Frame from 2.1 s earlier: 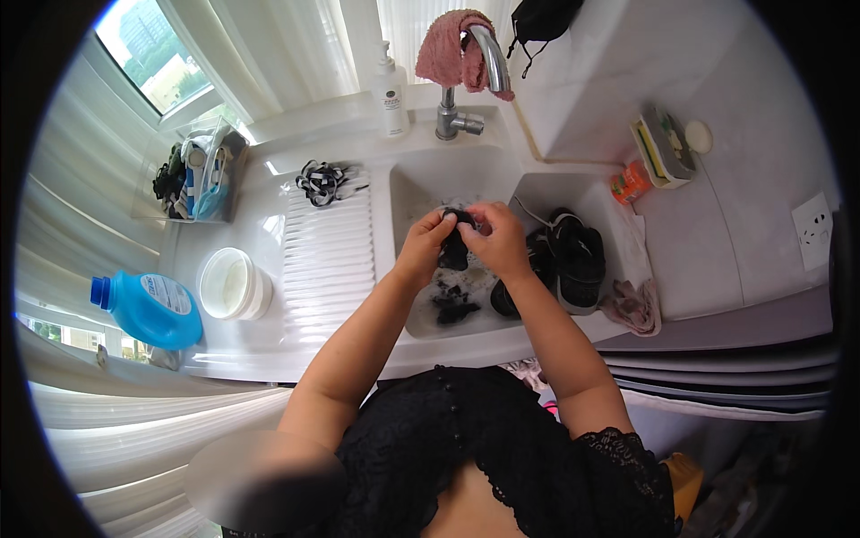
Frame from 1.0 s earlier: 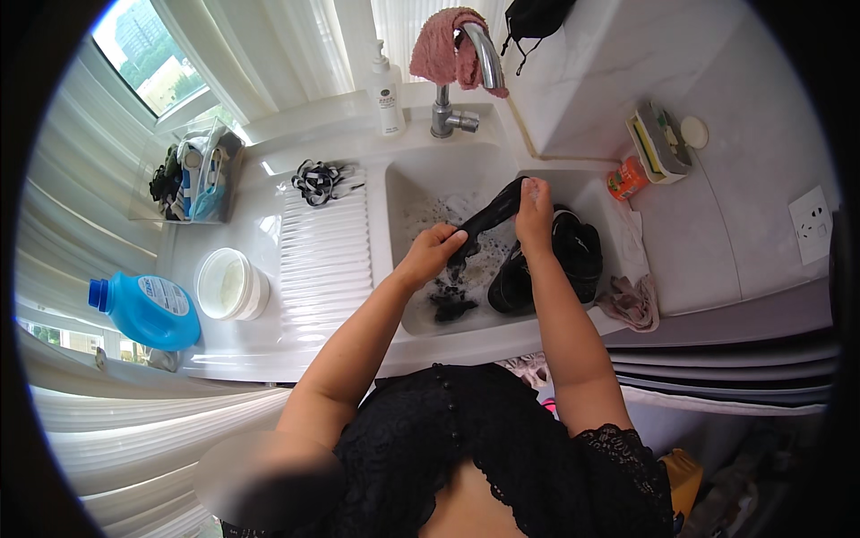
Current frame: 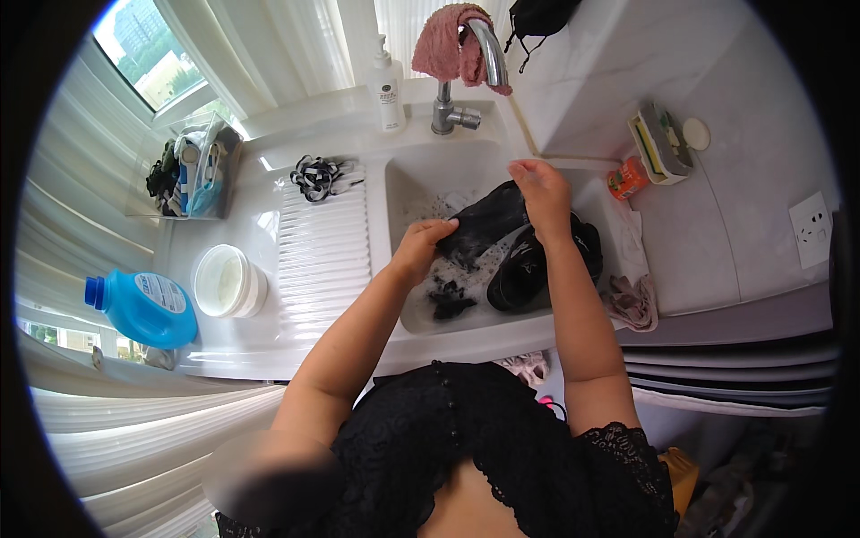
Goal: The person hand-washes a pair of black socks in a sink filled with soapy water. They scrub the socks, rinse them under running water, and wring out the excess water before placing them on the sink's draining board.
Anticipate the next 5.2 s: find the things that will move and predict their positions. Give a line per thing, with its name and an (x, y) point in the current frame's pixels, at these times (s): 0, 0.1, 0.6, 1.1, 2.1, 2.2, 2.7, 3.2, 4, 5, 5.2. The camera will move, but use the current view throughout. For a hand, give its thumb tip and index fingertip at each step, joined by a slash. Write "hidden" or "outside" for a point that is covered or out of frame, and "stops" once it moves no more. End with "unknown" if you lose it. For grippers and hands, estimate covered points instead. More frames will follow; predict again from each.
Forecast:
black sock: (484, 222) (483, 222) (468, 219) (464, 246) (456, 244) (465, 234) (418, 219) (405, 221) (402, 215) (416, 224) (420, 225)
black sock: (449, 300) (449, 300) (449, 300) (449, 300) (449, 300) (449, 300) (449, 300) (439, 259) (436, 212) (454, 202) (462, 202)
left hand: (453, 219)/(458, 230) (444, 217)/(450, 222) (443, 222)/(451, 193) (440, 217)/(443, 218) (426, 234)/(426, 232) (423, 238)/(426, 234) (427, 215)/(422, 208) (406, 205)/(406, 203) (415, 208)/(410, 197) (428, 213)/(424, 206) (432, 216)/(428, 208)
right hand: (512, 167)/(514, 168) (516, 165)/(514, 163) (473, 220)/(472, 202) (470, 221)/(475, 223) (474, 255)/(472, 253) (473, 262)/(470, 261) (444, 197)/(442, 190) (456, 242)/(456, 239) (461, 207)/(443, 194) (484, 178)/(481, 178) (479, 180)/(479, 181)

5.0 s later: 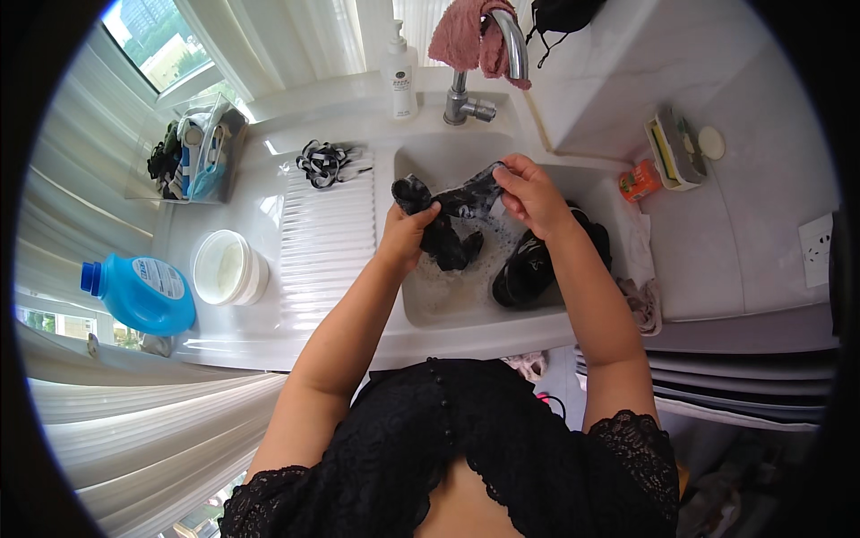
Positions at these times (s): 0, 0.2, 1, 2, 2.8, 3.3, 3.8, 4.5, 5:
black sock: (425, 215) (429, 217) (435, 227) (429, 221) (431, 223) (410, 229) (424, 229) (421, 229) (422, 239)
black sock: (469, 196) (476, 197) (457, 243) (467, 228) (453, 214) (418, 211) hidden hidden hidden
black sock: (466, 249) (466, 249) (466, 249) (466, 249) (466, 249) (457, 246) (462, 190) (451, 221) (448, 200)
left hand: (438, 205)/(434, 198) (442, 208)/(438, 200) (447, 218)/(441, 209) (444, 209)/(435, 203) (449, 221)/(431, 205) (421, 220)/(413, 206) (437, 215)/(435, 207) (435, 222)/(429, 210) (431, 233)/(424, 225)
right hand: (499, 173)/(496, 172) (492, 174)/(493, 175) (460, 238)/(463, 224) (486, 217)/(483, 209) (457, 201)/(458, 185) (462, 239)/(458, 229) (476, 177)/(466, 178) (468, 216)/(460, 215) (459, 208)/(457, 207)

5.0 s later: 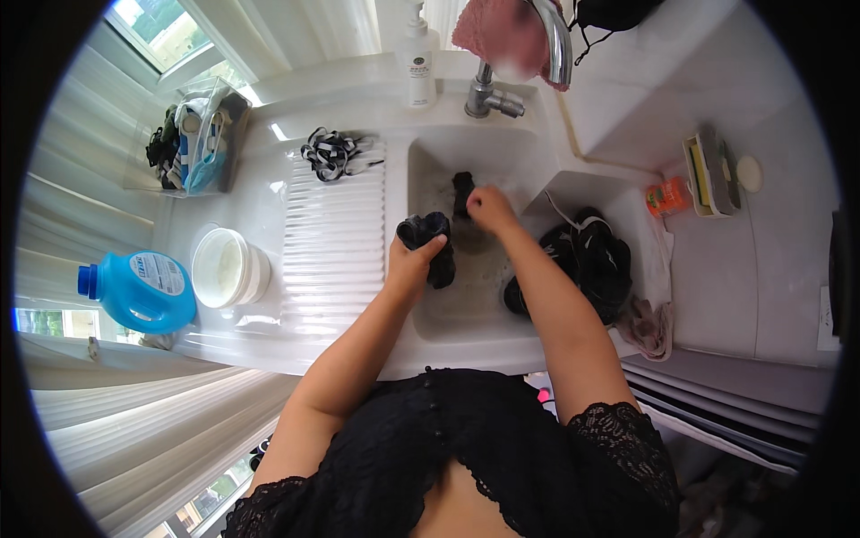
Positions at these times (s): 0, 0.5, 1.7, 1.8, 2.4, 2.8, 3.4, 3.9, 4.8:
black sock: (433, 245) (432, 244) (452, 275) (452, 275) (437, 186) (449, 178) (441, 209) (441, 229) (470, 245)
black sock: (462, 195) (462, 246) hidden hidden hidden hidden hidden hidden hidden
left hand: (443, 239)/(435, 229) (442, 242)/(427, 223) (476, 273)/(465, 247) (475, 271)/(464, 246) (454, 184)/(438, 163) (468, 174)/(458, 154) (426, 226)/(425, 221) (428, 223)/(442, 234) (460, 210)/(466, 214)
right hand: (473, 205)/(471, 204) (466, 284)/(463, 279) (510, 186)/(513, 184) (516, 182)/(520, 181) (460, 314)/(458, 306) (443, 201)/(454, 149) (439, 263)/(437, 232) (465, 245)/(456, 240) (469, 211)/(472, 213)

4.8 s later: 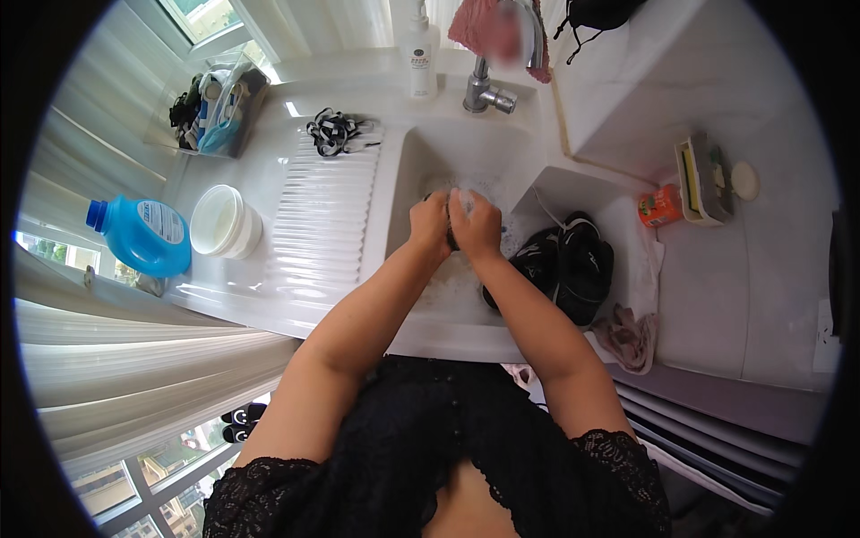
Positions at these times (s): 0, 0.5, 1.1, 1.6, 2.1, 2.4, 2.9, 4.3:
black sock: (451, 229) (447, 219) (434, 245) (454, 239) (453, 228) (457, 229) (443, 227) (333, 218)
left hand: (446, 195)/(452, 199) (428, 163)/(415, 165) (422, 209)/(435, 229) (440, 205)/(456, 211) (450, 188)/(456, 201) (457, 194)/(464, 207) (414, 163)/(432, 179) (317, 216)/(314, 194)
right hand: (453, 194)/(458, 199) (451, 235)/(470, 215) (446, 255)/(437, 243) (483, 208)/(459, 208) (463, 191)/(459, 204) (469, 191)/(465, 209) (480, 204)/(449, 214) (382, 234)/(386, 215)

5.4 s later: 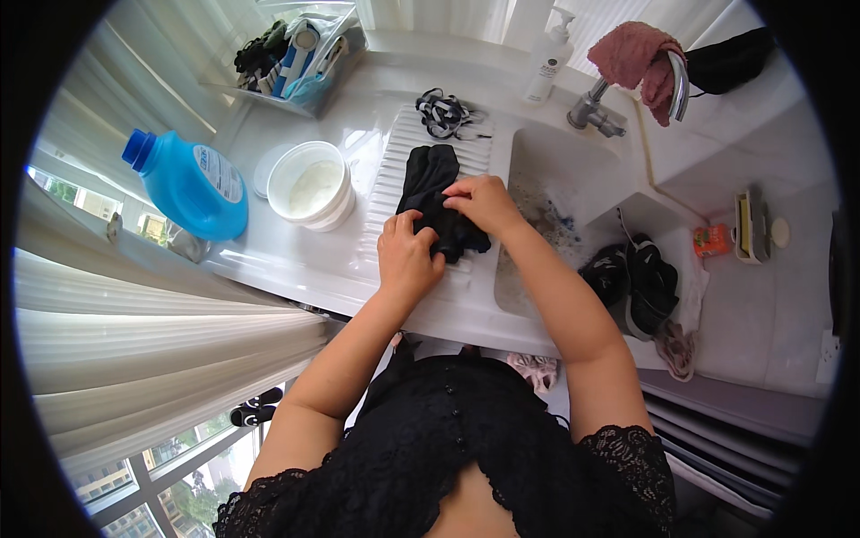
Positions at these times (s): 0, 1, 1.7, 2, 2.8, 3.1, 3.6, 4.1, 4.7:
black sock: (464, 229) (471, 224) (477, 216) (477, 216) (477, 216) (477, 216) (477, 216) (510, 190) (480, 224)
black sock: hidden hidden hidden hidden hidden hidden hidden (442, 199) (468, 169)
left hand: (434, 253)/(432, 241) (419, 248)/(427, 237) (420, 254)/(428, 248) (421, 254)/(428, 248) (420, 254)/(429, 250) (421, 254)/(428, 249) (425, 248)/(430, 243) (413, 190)/(423, 185) (418, 237)/(400, 226)
right hand: (448, 203)/(449, 193) (470, 200)/(473, 192) (535, 238)/(537, 235) (446, 203)/(446, 193) (520, 212)/(519, 206) (475, 175)/(470, 168) (541, 260)/(540, 254) (517, 172)/(513, 167) (476, 207)/(472, 196)

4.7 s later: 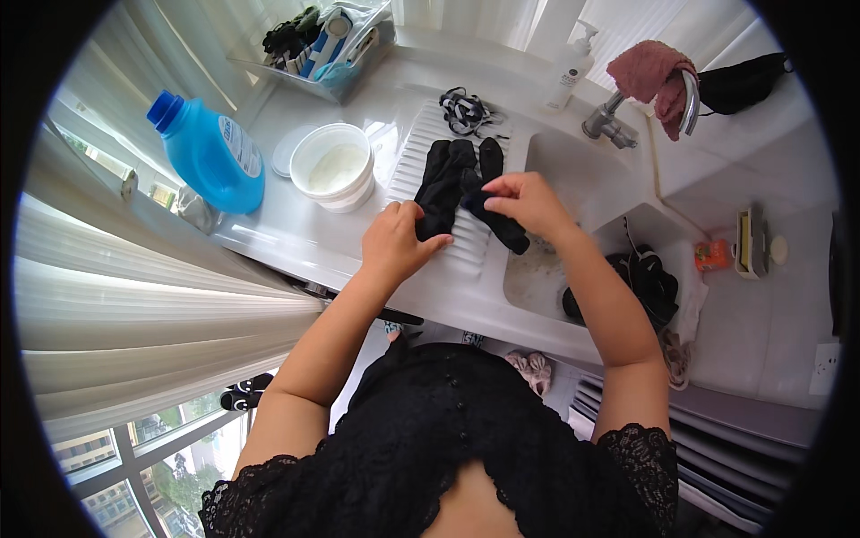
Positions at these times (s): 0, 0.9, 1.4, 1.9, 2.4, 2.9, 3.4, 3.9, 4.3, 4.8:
black sock: (494, 218) (498, 217) (498, 217) (498, 217) (523, 162) (437, 224) (433, 188) (497, 225) (478, 218) (483, 226)
black sock: (486, 164) (501, 145) (487, 166) stops
left hand: (434, 225)/(417, 214) (419, 231)/(409, 208) (445, 242)/(447, 208) (423, 250)/(410, 211) (414, 223)/(410, 215) (414, 252)/(415, 223) (406, 164)/(415, 156) (488, 190)/(499, 168) (461, 199)/(461, 183) (456, 203)/(461, 213)
right hand: (492, 201)/(488, 190) (509, 126)/(502, 129) (565, 251)/(576, 239) (514, 224)/(515, 211) (533, 156)/(528, 141) (456, 251)/(456, 215) (484, 215)/(486, 187) (514, 172)/(515, 144) (502, 212)/(506, 183) (515, 198)/(508, 186)

